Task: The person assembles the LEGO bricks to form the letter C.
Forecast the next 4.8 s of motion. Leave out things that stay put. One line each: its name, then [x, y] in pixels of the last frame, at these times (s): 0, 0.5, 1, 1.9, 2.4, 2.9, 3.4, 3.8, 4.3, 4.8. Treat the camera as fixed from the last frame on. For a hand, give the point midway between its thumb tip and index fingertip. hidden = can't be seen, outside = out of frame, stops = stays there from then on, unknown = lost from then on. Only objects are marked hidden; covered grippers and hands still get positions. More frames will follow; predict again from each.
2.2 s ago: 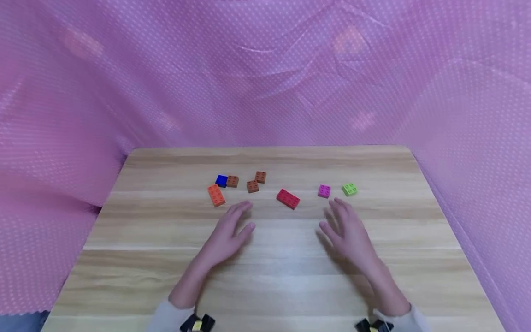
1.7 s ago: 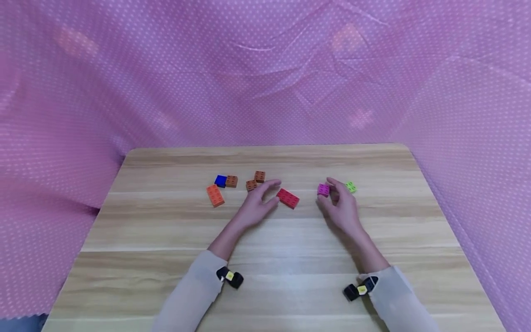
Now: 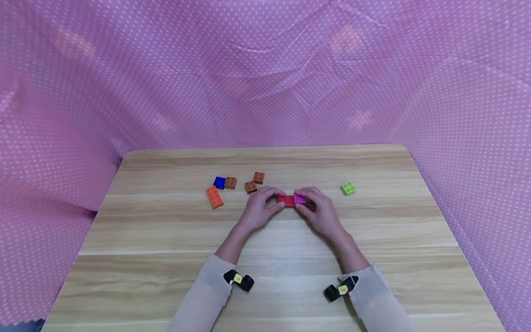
square brown LEGO brick: [251, 187] [251, 187] [251, 187] [251, 187] [251, 188] [257, 188] [272, 198] [275, 200] stops
left hand: [281, 198] [282, 199] [282, 199] [251, 180] [251, 184] [257, 188] [274, 198] [276, 200] stops

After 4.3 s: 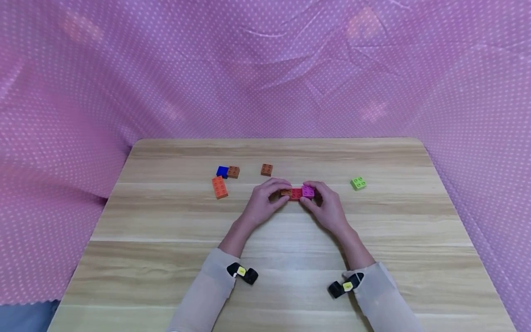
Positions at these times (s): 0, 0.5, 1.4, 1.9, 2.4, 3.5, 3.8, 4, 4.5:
square brown LEGO brick: [266, 170] [266, 170] [266, 170] [266, 170] [271, 174] [284, 187] stops
left hand: [287, 193] [286, 193] [273, 176] [264, 167] [269, 173] [283, 187] stops

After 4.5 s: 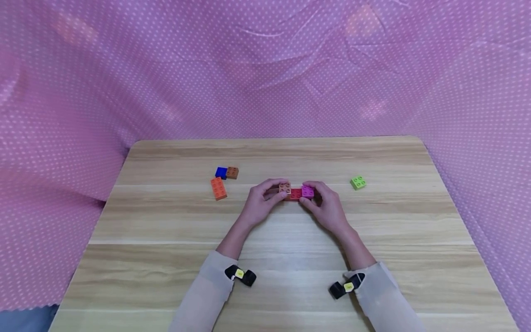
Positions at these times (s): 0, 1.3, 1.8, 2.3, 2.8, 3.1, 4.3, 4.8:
square blue LEGO brick: [222, 172] [222, 172] [222, 172] [222, 172] [222, 172] [217, 171] [272, 180] [286, 185]
long orange LEGO brick: [218, 188] [218, 188] [218, 188] [218, 188] [205, 186] [190, 188] stops
left hand: [283, 187] [283, 188] [283, 189] [274, 179] [234, 168] [219, 166] [270, 178] [285, 185]

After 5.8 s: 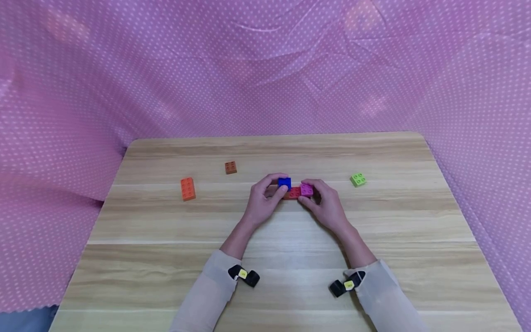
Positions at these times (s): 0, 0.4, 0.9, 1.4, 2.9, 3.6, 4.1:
square brown LEGO brick: [231, 167] [231, 167] [231, 167] [231, 167] [231, 167] [235, 163] [265, 172]
left hand: [283, 182] [282, 182] [281, 183] [281, 183] [228, 157] [238, 163] [263, 172]

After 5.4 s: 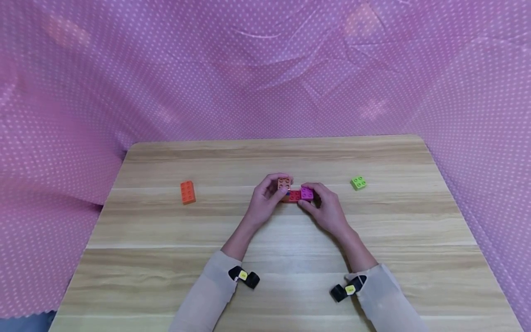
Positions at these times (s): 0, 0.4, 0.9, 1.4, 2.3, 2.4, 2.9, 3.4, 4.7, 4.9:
long orange LEGO brick: [187, 192] [187, 192] [187, 192] [187, 192] [187, 192] [187, 192] [187, 194] [214, 183] [297, 179] [297, 180]
left hand: [283, 182] [284, 182] [285, 184] [284, 184] [221, 174] [205, 177] [184, 193] [207, 185] [286, 180] [286, 180]

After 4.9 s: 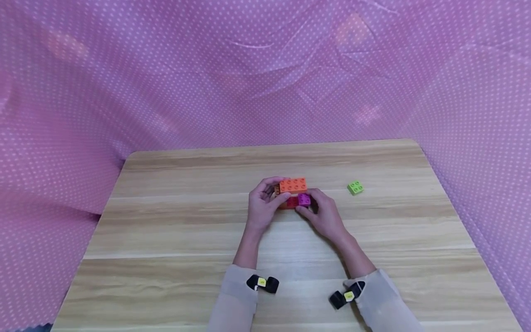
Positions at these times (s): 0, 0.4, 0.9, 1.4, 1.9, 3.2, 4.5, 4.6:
square lime green LEGO brick: [356, 187] [356, 187] [356, 187] [356, 187] [356, 187] hidden [312, 192] [310, 192]
right hand: [294, 201] [294, 200] [295, 201] [295, 201] [295, 200] [334, 181] [303, 194] [301, 194]

